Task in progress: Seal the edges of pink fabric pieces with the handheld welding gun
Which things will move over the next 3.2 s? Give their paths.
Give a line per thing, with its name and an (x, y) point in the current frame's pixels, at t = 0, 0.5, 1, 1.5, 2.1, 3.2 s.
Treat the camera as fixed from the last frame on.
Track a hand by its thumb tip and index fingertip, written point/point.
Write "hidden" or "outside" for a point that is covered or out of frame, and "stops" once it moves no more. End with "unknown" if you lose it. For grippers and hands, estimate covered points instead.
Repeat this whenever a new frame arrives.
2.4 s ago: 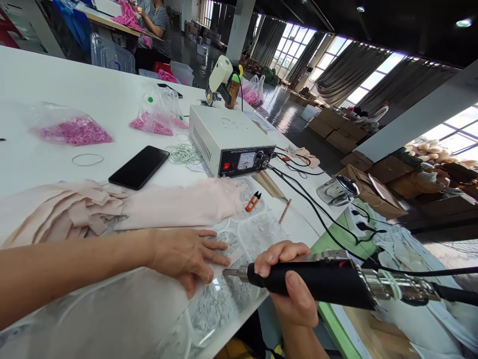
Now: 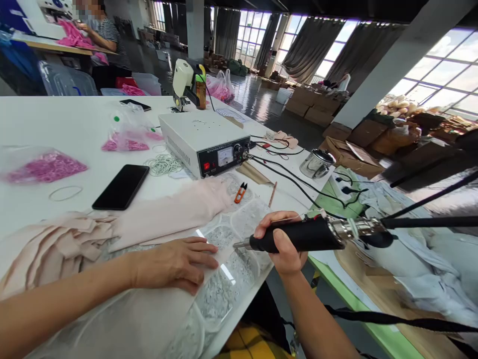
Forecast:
black handheld welding gun: (302, 235) (297, 237) (301, 252) (281, 269) (272, 274) (262, 285)
pink fabric piece: (142, 319) (132, 331) (128, 334) (123, 344) (116, 350) (116, 357)
right hand: (275, 229)/(273, 224) (273, 230)/(272, 224) (279, 245)/(273, 235) (258, 267)/(252, 254) (251, 272)/(246, 261) (241, 288)/(235, 272)

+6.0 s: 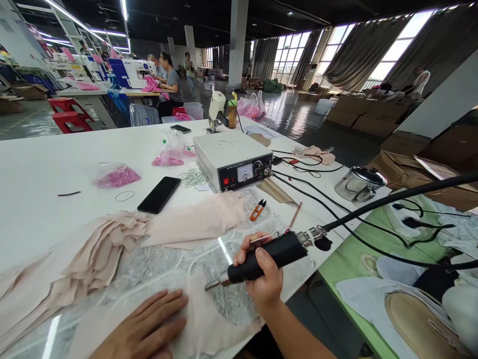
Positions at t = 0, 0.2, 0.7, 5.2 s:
black handheld welding gun: (270, 256) (263, 259) (265, 257) (250, 259)
pink fabric piece: (164, 324) (160, 323) (152, 328) hidden
left hand: (166, 347)/(186, 318) (169, 322)/(190, 303) (168, 318)/(197, 300) unknown
right hand: (258, 249)/(254, 245) (251, 252)/(247, 247) (257, 248)/(252, 243) (235, 258)/(233, 252)

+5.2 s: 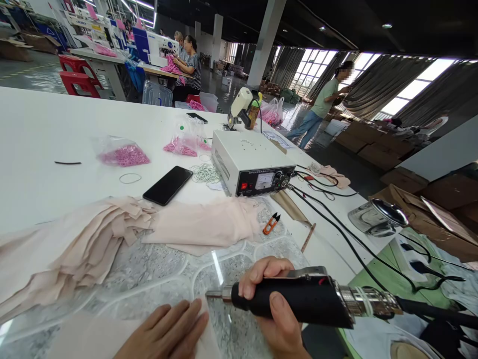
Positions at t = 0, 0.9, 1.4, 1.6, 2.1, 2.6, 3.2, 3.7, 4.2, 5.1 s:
black handheld welding gun: (295, 298) (286, 294) (292, 289) (293, 290) (311, 314) (303, 313) (329, 337) (321, 340) outside outside
pink fabric piece: hidden (140, 343) (147, 345) (146, 346) (143, 354) (145, 351) (147, 354) (143, 353) (125, 347) (131, 350)
right hand: (275, 291)/(269, 280) (269, 288)/(263, 276) (270, 284)/(267, 271) (272, 286)/(269, 272) (288, 310)/(278, 293) (277, 310)/(273, 295) (305, 336)/(293, 313) (287, 335)/(283, 319) outside/(318, 340) outside

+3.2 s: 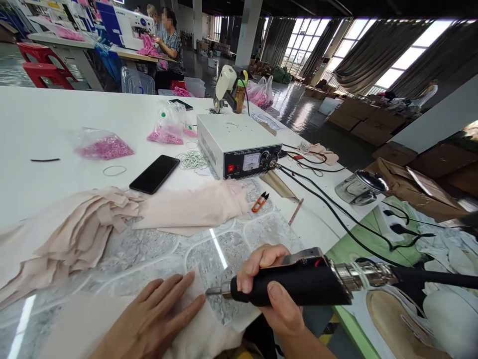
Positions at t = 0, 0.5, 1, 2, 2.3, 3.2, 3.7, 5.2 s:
black handheld welding gun: (293, 282) (286, 286) (314, 306) (330, 324) (296, 297) (310, 301) (318, 317) (358, 344)
pink fabric piece: (146, 321) (141, 321) (123, 317) (128, 318) (127, 319) (130, 315) (131, 317) (133, 314)
left hand: (177, 314)/(206, 299) (179, 314)/(205, 299) (164, 290)/(196, 279) (185, 319)/(205, 295) (187, 322)/(203, 295) (187, 326)/(205, 297) (188, 330)/(206, 300) (188, 326)/(207, 300)
right hand: (272, 284)/(265, 269) (258, 286)/(256, 274) (301, 309)/(285, 287) (308, 327)/(291, 302) (270, 298)/(266, 276) (281, 301)/(273, 283) (290, 318)/(279, 293) (328, 347)/(311, 315)

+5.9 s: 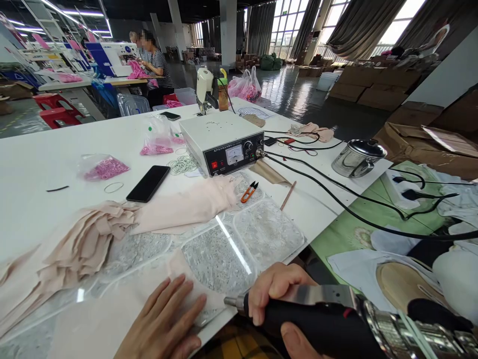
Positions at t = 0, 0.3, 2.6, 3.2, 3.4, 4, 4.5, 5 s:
black handheld welding gun: (317, 321) (314, 323) (294, 316) (260, 292) (260, 296) (268, 307) (268, 302) (284, 312)
pink fabric piece: (134, 311) (134, 312) (125, 317) (125, 322) (125, 319) (124, 320) (123, 317) (123, 314)
left hand: (195, 333)/(205, 300) (197, 337)/(208, 300) (220, 349)/(220, 299) (221, 355)/(220, 300) (220, 356)/(219, 301) outside/(220, 301) outside/(220, 301) (225, 356)/(222, 302)
right hand: (285, 328)/(276, 302) (287, 330)/(276, 303) (274, 306)/(263, 295) (233, 295)/(235, 273) (228, 298)/(233, 276) (252, 305)/(246, 284) (243, 302)/(242, 285) (261, 310)/(257, 291)

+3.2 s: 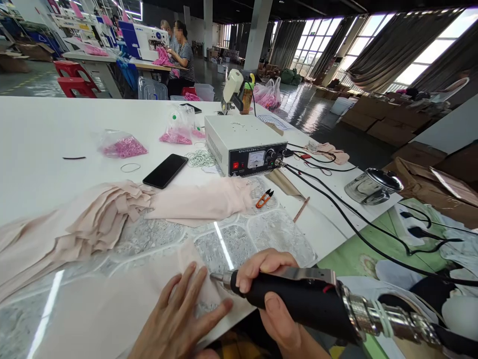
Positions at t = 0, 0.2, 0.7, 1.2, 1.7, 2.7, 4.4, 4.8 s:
black handheld welding gun: (297, 299) (298, 303) (314, 316) (311, 311) (329, 323) (358, 339) hidden hidden
pink fabric piece: (134, 304) (134, 301) (132, 302) (132, 299) (133, 296) (137, 291) hidden hidden
right hand: (269, 297)/(266, 275) (264, 299)/(264, 278) (295, 311)/(285, 288) (282, 306)/(277, 288) (303, 318)/(293, 297) (334, 328)/(320, 308) unknown

